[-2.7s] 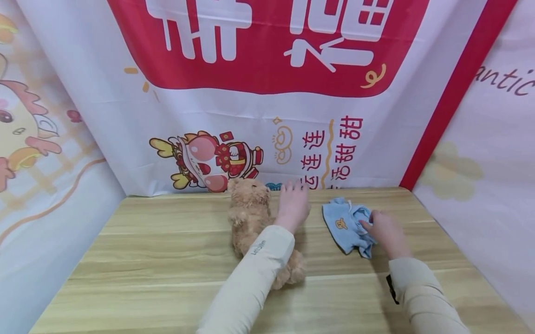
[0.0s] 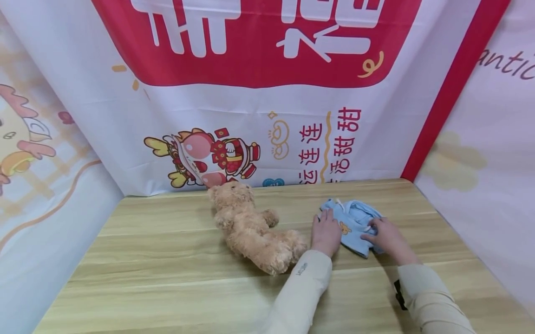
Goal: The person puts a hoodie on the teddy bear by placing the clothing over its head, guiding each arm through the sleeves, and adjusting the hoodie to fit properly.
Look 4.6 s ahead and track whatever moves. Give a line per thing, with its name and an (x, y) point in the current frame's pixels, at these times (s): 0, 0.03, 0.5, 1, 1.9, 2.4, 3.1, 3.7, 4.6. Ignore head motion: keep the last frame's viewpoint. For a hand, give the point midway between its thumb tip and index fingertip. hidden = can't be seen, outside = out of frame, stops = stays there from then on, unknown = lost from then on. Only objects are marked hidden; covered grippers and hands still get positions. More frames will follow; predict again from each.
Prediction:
small light blue hoodie: (354, 225) (354, 225) (353, 227) (353, 232) (351, 231) (353, 208) (345, 182) (305, 182) (259, 209)
left hand: (331, 224) (331, 224) (333, 219) (332, 224) (328, 225) (332, 203) (325, 176) (291, 174) (240, 193)
right hand: (362, 232) (361, 232) (360, 229) (360, 230) (357, 221) (360, 198) (351, 174) (313, 173) (267, 200)

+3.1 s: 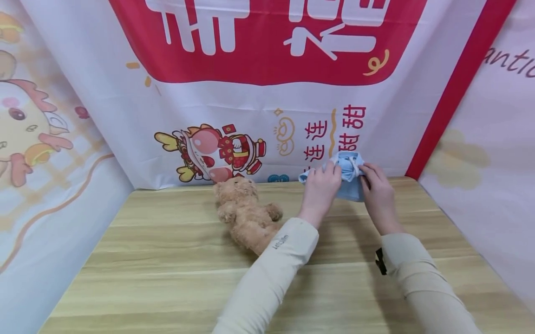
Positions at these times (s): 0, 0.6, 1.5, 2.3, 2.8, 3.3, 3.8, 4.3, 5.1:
brown teddy bear: (251, 223) (251, 223) (251, 223) (256, 227) (260, 228) (268, 229) (277, 230) (286, 231) (293, 234)
small light blue hoodie: (349, 176) (312, 176) (266, 202) (259, 203) (262, 204) (270, 206) (279, 206) (287, 207) (295, 210)
left hand: (330, 171) (296, 169) (246, 187) (237, 196) (242, 197) (250, 199) (259, 199) (268, 200) (275, 201)
right hand: (355, 170) (317, 169) (272, 195) (267, 200) (271, 203) (276, 205) (286, 205) (296, 204) (305, 204)

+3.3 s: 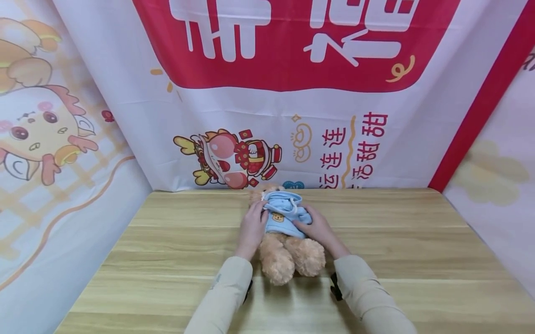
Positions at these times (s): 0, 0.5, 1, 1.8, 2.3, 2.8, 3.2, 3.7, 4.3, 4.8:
brown teddy bear: (283, 238) (292, 239) (301, 240) (308, 243) (307, 240) stops
small light blue hoodie: (284, 212) (294, 214) (302, 214) (310, 218) (307, 213) (306, 199) (304, 202) (304, 202) (307, 197) (304, 198)
left hand: (265, 205) (274, 206) (282, 207) (290, 208) (286, 202) (285, 188) (280, 191) (284, 205) (283, 202) (283, 207)
right hand: (291, 212) (301, 212) (311, 212) (321, 213) (320, 205) (321, 185) (319, 190) (321, 200) (324, 186) (319, 204)

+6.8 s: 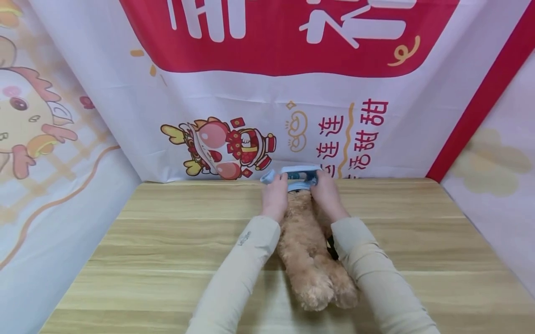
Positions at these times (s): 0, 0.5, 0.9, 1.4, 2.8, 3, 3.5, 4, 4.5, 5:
brown teddy bear: (303, 244) (298, 242) (292, 240) (290, 239) (288, 244) (290, 245) (292, 245) (293, 242) stops
small light blue hoodie: (298, 177) (295, 180) (291, 181) (291, 181) (295, 188) (296, 188) (298, 191) stops
left hand: (280, 182) (277, 188) (274, 192) (274, 192) (282, 201) (284, 202) (288, 205) stops
right hand: (310, 179) (309, 180) (305, 187) (308, 188) (311, 204) (309, 207) (308, 212) (312, 213) stops

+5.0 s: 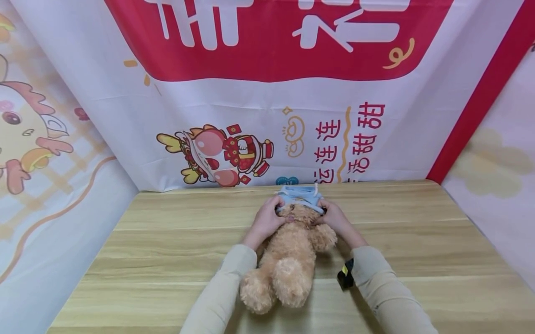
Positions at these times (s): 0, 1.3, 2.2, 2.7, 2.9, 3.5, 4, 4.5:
right hand: (313, 217) (305, 198) (308, 209) (305, 213) (307, 215) (294, 204) (301, 209) (303, 212)

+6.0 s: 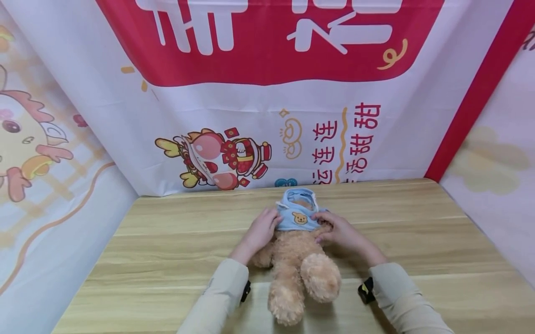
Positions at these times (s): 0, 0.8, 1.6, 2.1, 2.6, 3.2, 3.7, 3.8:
left hand: (277, 220) (276, 223) (284, 217) (273, 225) (281, 219) (275, 225) stops
right hand: (308, 229) (303, 205) (293, 212) (295, 206) (291, 208) (294, 205) stops

